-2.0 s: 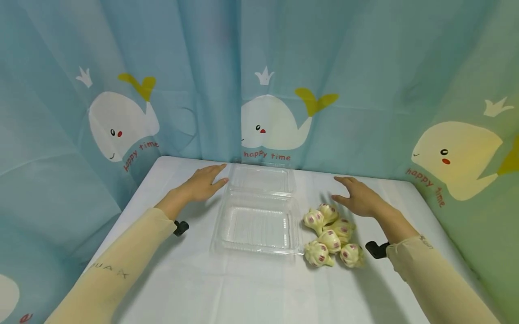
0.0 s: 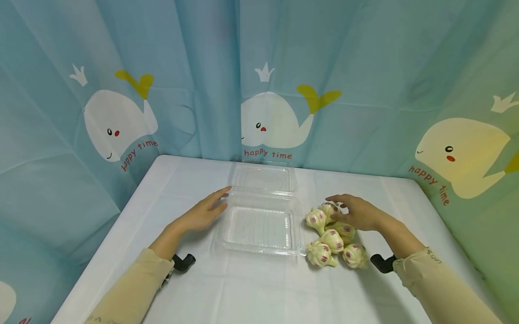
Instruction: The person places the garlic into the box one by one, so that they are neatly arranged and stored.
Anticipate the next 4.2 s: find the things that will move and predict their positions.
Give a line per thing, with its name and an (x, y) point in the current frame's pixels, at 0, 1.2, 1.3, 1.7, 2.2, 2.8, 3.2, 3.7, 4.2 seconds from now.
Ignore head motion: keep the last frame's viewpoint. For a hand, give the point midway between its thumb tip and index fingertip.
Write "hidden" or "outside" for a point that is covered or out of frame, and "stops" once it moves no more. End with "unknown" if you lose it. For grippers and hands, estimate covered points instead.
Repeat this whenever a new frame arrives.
white garlic bulb with purple spots: (328, 212) (329, 209) (330, 209) (332, 205) (333, 200) (330, 198) (327, 197) (322, 195) (314, 195)
right hand: (338, 209) (336, 208) (337, 207) (340, 204) (341, 198) (339, 196) (336, 195) (331, 193) (323, 194)

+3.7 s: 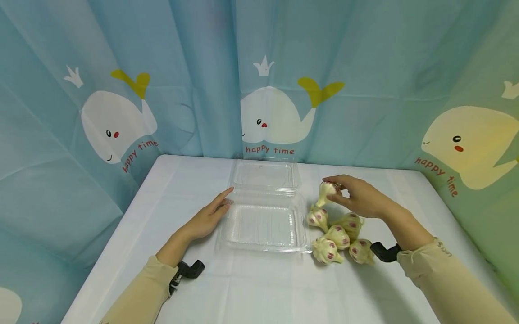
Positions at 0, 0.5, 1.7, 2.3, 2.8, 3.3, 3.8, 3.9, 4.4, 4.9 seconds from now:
white garlic bulb with purple spots: (326, 191) (318, 191) (304, 193) (295, 196) (289, 201) (287, 205) (285, 208) stops
right hand: (335, 189) (327, 190) (313, 191) (304, 195) (298, 199) (295, 203) (294, 206) stops

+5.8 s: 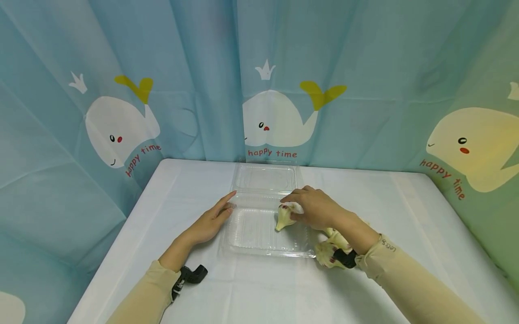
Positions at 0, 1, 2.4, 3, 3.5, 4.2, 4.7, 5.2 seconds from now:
white garlic bulb with purple spots: (318, 222) (318, 222) (318, 222) (318, 222) (318, 222) (317, 219) (317, 215) (319, 208)
right hand: (296, 210) (306, 204) (323, 207) (324, 213) (323, 215) (321, 217) (322, 212) (323, 207)

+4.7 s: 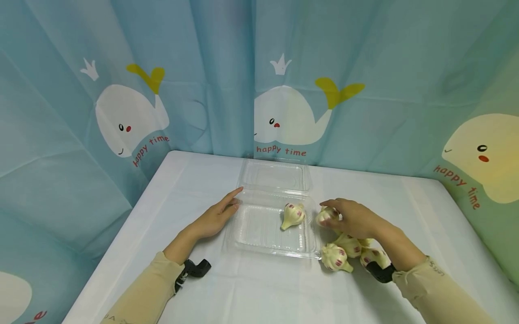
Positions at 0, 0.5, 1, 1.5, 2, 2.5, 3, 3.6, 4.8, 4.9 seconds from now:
white garlic bulb with purple spots: (328, 217) (330, 210) (331, 207) (329, 205) (323, 205) (318, 205) (312, 206) (304, 207) (293, 219) (293, 221)
right hand: (331, 214) (333, 209) (333, 205) (331, 203) (327, 202) (321, 203) (315, 204) (307, 206) (299, 220) (298, 221)

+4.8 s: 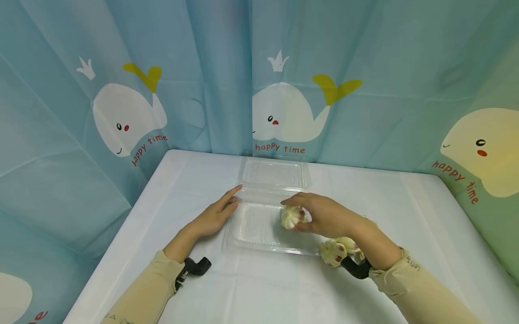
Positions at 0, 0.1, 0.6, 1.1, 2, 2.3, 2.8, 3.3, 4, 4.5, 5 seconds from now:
white garlic bulb with purple spots: (292, 216) (292, 218) (292, 224) (292, 228) (292, 234) stops
right hand: (298, 217) (298, 219) (298, 225) (299, 230) (298, 236) (299, 236) (299, 235) (299, 232) (310, 223) (317, 217) (324, 215)

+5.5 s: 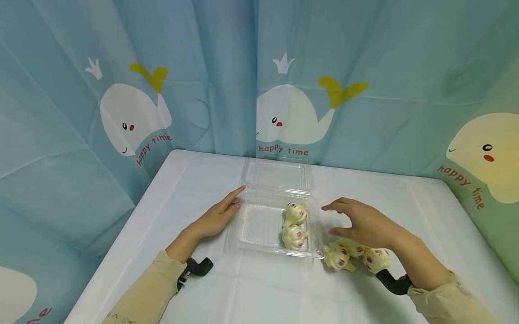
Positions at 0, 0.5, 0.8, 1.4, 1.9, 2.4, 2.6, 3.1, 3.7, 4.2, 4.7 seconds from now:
white garlic bulb with purple spots: (366, 229) (366, 229) (366, 229) (366, 229) (366, 229) (365, 229) (364, 228) (363, 227) (362, 225) (362, 221) (359, 218)
right hand: (336, 221) (347, 221) (354, 221) (363, 222) (369, 224) (372, 225) (372, 225) (370, 224) (368, 221) (368, 218) (364, 214)

